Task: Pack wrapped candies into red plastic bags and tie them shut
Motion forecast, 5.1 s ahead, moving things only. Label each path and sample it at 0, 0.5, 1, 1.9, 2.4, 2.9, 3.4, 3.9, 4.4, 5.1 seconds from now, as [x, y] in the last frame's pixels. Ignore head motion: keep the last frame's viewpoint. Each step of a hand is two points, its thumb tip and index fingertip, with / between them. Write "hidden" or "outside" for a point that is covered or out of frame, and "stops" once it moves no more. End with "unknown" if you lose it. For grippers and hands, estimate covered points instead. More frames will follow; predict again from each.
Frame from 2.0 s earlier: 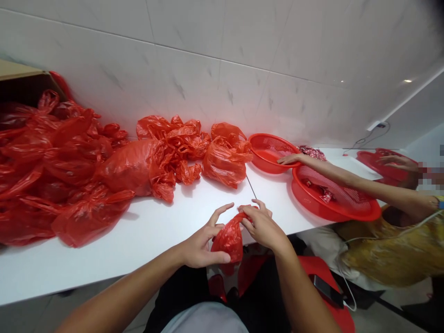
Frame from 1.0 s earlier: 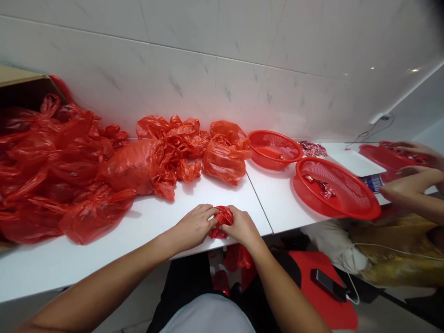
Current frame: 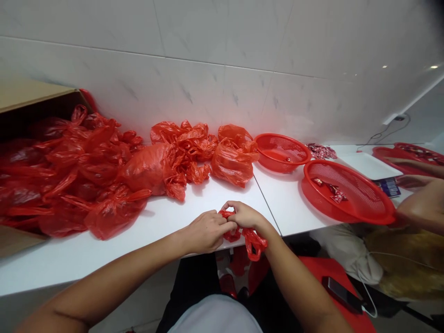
small red plastic bag: [239, 233] [242, 233] [243, 233] [221, 215] [220, 214] [220, 220] [219, 214] [219, 215] [223, 214] [222, 222]
left hand: [223, 234]/[233, 232] [220, 235]/[235, 231] [219, 234]/[230, 233] [218, 216]/[218, 202] [217, 216]/[214, 200] [218, 225]/[220, 211] [216, 218]/[216, 205] [222, 216]/[218, 205] [222, 220]/[222, 204] [228, 225]/[227, 216]
right hand: [227, 223]/[221, 215] [225, 222]/[222, 215] [222, 219]/[220, 212] [226, 214]/[220, 208] [221, 219]/[216, 215] [219, 223]/[223, 220] [212, 234]/[212, 219] [224, 217]/[224, 217] [224, 224]/[216, 227] [221, 225]/[220, 204]

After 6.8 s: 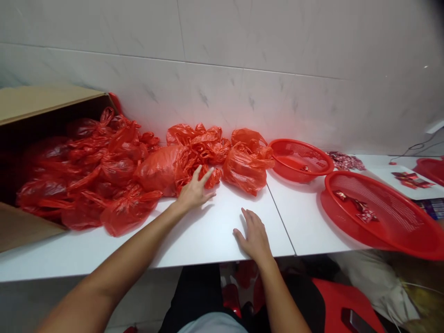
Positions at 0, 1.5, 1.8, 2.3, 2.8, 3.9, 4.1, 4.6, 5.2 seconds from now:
small red plastic bag: [212, 176] [257, 223] [271, 216] [291, 215] [267, 228] [254, 223] [264, 221] [263, 226] [256, 230]
large red plastic colander: [382, 213] [382, 213] [382, 213] [382, 213] [382, 213] [382, 213] [382, 213] [375, 206] [295, 176]
left hand: [211, 190]/[209, 174] [228, 197]/[219, 183] [217, 198]/[204, 182] [274, 234]/[280, 224] [263, 199]/[259, 189] [245, 239]/[247, 218] [245, 230]/[245, 214] [247, 230]/[252, 205] [249, 237]/[252, 209]
right hand: [237, 229]/[242, 209] [301, 233]/[292, 227] [313, 248]/[305, 258] [304, 240]/[317, 265] [289, 245]/[296, 237] [260, 221]/[269, 205] [308, 210]/[312, 221] [369, 227]/[363, 222] [307, 222]/[297, 215]

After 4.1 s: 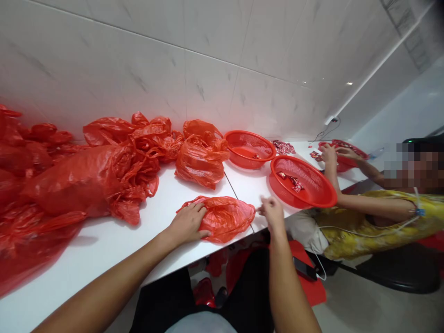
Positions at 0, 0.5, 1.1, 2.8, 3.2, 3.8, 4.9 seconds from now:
small red plastic bag: [222, 219] [223, 224] [216, 231] [213, 216] [216, 218] [216, 217] [209, 225]
large red plastic colander: [302, 183] [299, 185] [241, 171] [246, 182] [294, 159] [303, 190] [304, 192]
left hand: [206, 234]/[205, 216] [208, 233]/[210, 206] [210, 240]/[211, 210] [202, 229]/[197, 197] [207, 231]/[204, 199] [195, 207]/[193, 197] [156, 197]/[163, 191]
right hand: [258, 199]/[263, 207] [298, 201]/[295, 198] [257, 210]/[250, 205] [246, 216]/[249, 210] [268, 203]/[267, 206] [303, 203]/[290, 200] [272, 192]/[269, 191]

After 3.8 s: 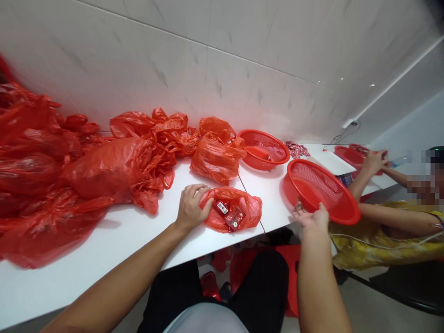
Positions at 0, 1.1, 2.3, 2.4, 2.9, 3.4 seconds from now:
small red plastic bag: [231, 210] [233, 216] [243, 237] [236, 239] [223, 236] [221, 239]
left hand: [212, 199]/[210, 188] [190, 184]/[193, 179] [240, 228]/[243, 204] [238, 223]/[240, 209] [231, 205]/[232, 208] [221, 196]/[212, 207]
right hand: [320, 205]/[306, 200] [296, 189]/[292, 188] [243, 223]/[240, 222] [241, 221]/[239, 220] [235, 213]/[224, 210] [232, 223]/[222, 219]

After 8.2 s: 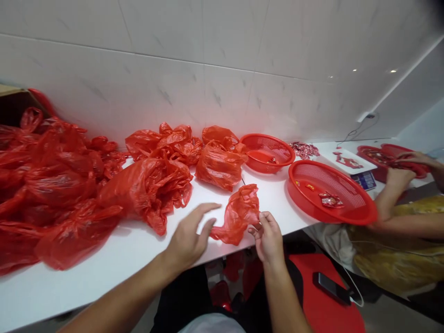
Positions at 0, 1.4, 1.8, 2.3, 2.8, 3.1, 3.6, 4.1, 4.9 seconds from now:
large red plastic colander: [331, 192] [330, 190] [330, 189] [264, 166] [265, 182] [324, 184] [318, 191] [323, 194] [323, 194]
small red plastic bag: [239, 216] [233, 211] [231, 211] [226, 218] [226, 214] [227, 215] [228, 213] [227, 214] [227, 193]
left hand: [210, 213]/[216, 201] [217, 209]/[223, 202] [210, 211]/[211, 199] [200, 218]/[209, 207] [202, 208]/[204, 200] [201, 209]/[202, 198] [204, 207]/[201, 197] [203, 208]/[203, 199] [189, 181]/[185, 168]
right hand: [259, 212]/[259, 220] [353, 216]/[345, 222] [321, 218]/[319, 214] [269, 215]/[271, 217] [273, 216]/[279, 219] [307, 208]/[309, 208] [312, 206]/[312, 207] [251, 213]/[257, 212] [278, 178]/[271, 181]

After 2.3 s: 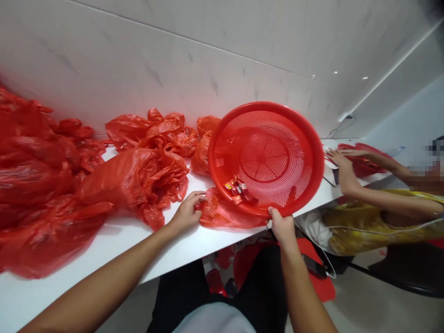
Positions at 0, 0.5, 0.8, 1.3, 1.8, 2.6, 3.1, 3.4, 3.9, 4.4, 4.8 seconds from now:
large red plastic colander: [266, 160] [265, 176] [317, 178] [310, 184] [314, 187] stops
small red plastic bag: [225, 212] [226, 208] [227, 209] [227, 207] [226, 208] [234, 187] [245, 224] [243, 230] [238, 232] [221, 236] [221, 223]
left hand: [199, 213]/[208, 202] [201, 203]/[202, 195] [200, 204]/[199, 193] [202, 202]/[198, 192] [202, 204]/[200, 194] [195, 175]/[189, 160] [250, 191]/[254, 182] [242, 200]/[241, 188] [229, 223]/[233, 199] [226, 206]/[224, 213] [193, 211]/[190, 217]
right hand: [269, 207]/[270, 210] [272, 209]/[277, 211] [302, 200]/[303, 199] [305, 198]/[304, 199] [249, 206]/[253, 205] [283, 172]/[275, 175] [235, 209]/[231, 186] [242, 190]/[229, 200] [233, 218]/[229, 219] [233, 209]/[223, 202] [257, 219]/[256, 234]

